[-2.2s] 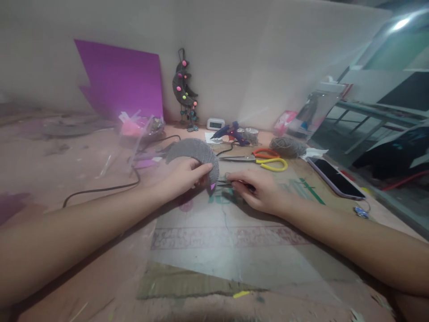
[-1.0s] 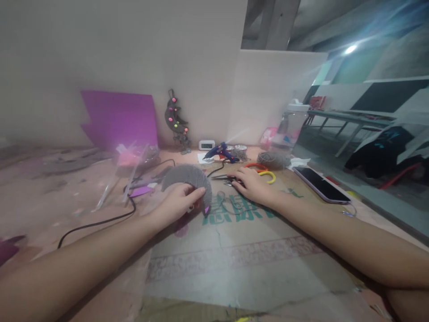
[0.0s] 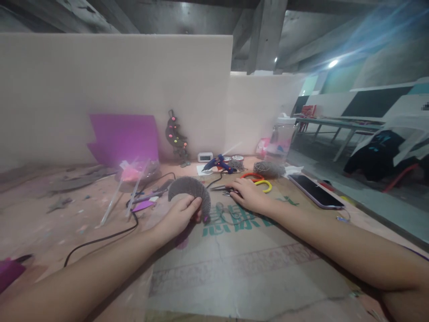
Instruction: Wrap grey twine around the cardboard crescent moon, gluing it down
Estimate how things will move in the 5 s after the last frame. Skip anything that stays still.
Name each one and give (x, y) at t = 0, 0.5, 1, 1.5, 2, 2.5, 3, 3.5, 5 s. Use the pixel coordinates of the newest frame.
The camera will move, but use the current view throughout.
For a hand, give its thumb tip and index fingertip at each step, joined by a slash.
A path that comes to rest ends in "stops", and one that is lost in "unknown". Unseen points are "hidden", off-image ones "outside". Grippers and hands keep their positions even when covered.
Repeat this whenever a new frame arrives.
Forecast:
grey twine-wrapped crescent moon: (190, 187) (192, 189) (195, 192) (194, 199) (190, 210) (199, 188) (196, 184) (195, 182) (192, 178)
small metal thread snips: (227, 191) (228, 191) (239, 194) stops
left hand: (203, 197)/(199, 215) (203, 200)/(199, 217) (204, 205)/(205, 215) (204, 207)/(205, 206) (212, 226)/(215, 210) (201, 200)/(207, 197) (197, 191)/(196, 200) (199, 187)/(194, 197) (200, 183)/(196, 191)
right hand: (231, 193)/(227, 188) (230, 193)/(226, 188) (216, 216)/(205, 203) (218, 219)/(203, 205) (219, 217)/(205, 203) (224, 199)/(214, 194) (225, 192)/(221, 190) (222, 201)/(217, 200) (244, 191)/(235, 190)

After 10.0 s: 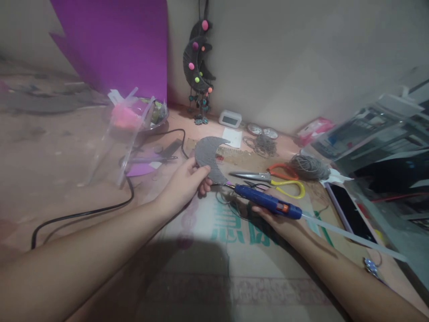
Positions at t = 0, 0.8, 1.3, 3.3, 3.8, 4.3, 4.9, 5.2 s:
grey twine-wrapped crescent moon: (205, 154) (206, 153) (205, 152) (185, 163) (178, 163) (142, 138) (156, 146) (169, 157)
blue hot glue gun: (267, 201) (269, 198) (270, 196) (259, 144) stops
left hand: (210, 168)/(209, 169) (210, 168)/(209, 169) (211, 168)/(209, 169) (209, 192)/(199, 188) (202, 188)/(211, 185) (147, 151)/(167, 151) (171, 165)/(179, 175) (187, 173)/(193, 188)
right hand: (250, 203)/(259, 207) (253, 201)/(260, 204) (255, 199)/(261, 201) (276, 155)/(276, 147) (242, 232)/(246, 196) (270, 211)/(263, 211) (287, 218)/(288, 195) (264, 226)/(262, 203)

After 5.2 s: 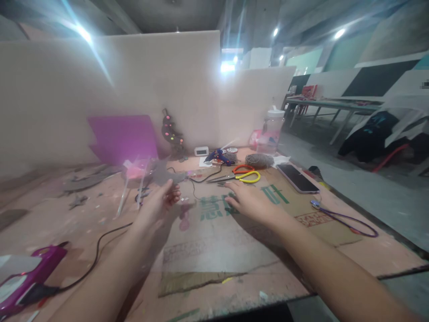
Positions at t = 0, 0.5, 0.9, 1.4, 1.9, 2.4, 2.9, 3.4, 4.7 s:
grey twine-wrapped crescent moon: (162, 174) (176, 184) (181, 186) (188, 187) (186, 187) (186, 185) (180, 182) (179, 182) (187, 179)
left hand: (173, 181)/(177, 186) (196, 192)/(195, 197) (200, 196)/(197, 199) (204, 200)/(202, 202) (198, 199)/(198, 196) (198, 198)/(199, 195) (199, 197)/(196, 198) (198, 195)/(196, 195) (206, 208)/(201, 200)
right hand: (227, 198)/(224, 187) (213, 201)/(210, 184) (211, 207)/(209, 211) (222, 196)/(219, 198) (224, 190)/(219, 191) (224, 190)/(217, 179) (222, 192)/(219, 195) (224, 191)/(221, 185) (213, 206)/(210, 210)

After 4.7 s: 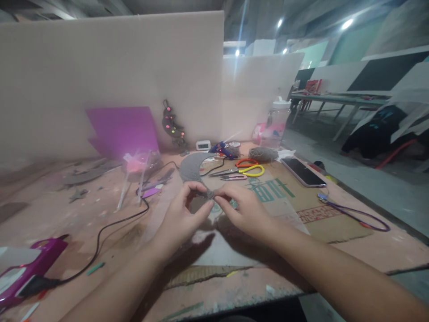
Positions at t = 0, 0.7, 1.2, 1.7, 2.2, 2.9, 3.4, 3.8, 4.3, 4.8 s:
grey twine-wrapped crescent moon: (190, 170) (192, 170) (194, 172) (196, 174) (186, 171) (181, 163) (186, 164) (190, 164) stops
left hand: (210, 201)/(205, 192) (209, 199)/(202, 196) (210, 200)/(204, 196) (211, 202)/(205, 198) (197, 183)/(200, 189) (192, 186)/(197, 183) (195, 189)/(200, 182) (198, 190)/(201, 178) stops
right hand: (218, 199)/(214, 202) (223, 189)/(216, 176) (219, 193)/(220, 188) (218, 192)/(220, 189) (228, 183)/(224, 176) (228, 190)/(225, 184) (228, 188)/(225, 185) (215, 192)/(213, 198) (217, 192)/(215, 197) (218, 185)/(215, 193)

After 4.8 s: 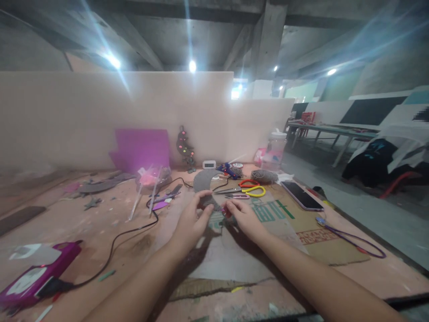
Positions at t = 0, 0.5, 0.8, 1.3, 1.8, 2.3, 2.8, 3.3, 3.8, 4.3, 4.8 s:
left hand: (210, 205)/(212, 194) (211, 205)/(211, 195) (211, 205)/(211, 195) (211, 205)/(212, 195) (211, 205)/(212, 193) (210, 204)/(207, 187) (211, 208)/(210, 190) (210, 206)/(208, 188) (208, 203)/(205, 186) (211, 202)/(196, 178) (214, 205)/(199, 178)
right hand: (225, 201)/(221, 209) (223, 203)/(219, 201) (226, 201)/(219, 208) (220, 209)/(219, 211) (226, 200)/(224, 204) (218, 213)/(218, 211) (219, 209)/(221, 213) (224, 201)/(221, 204) (229, 197)/(231, 202) (219, 210)/(220, 210) (224, 204)/(219, 204)

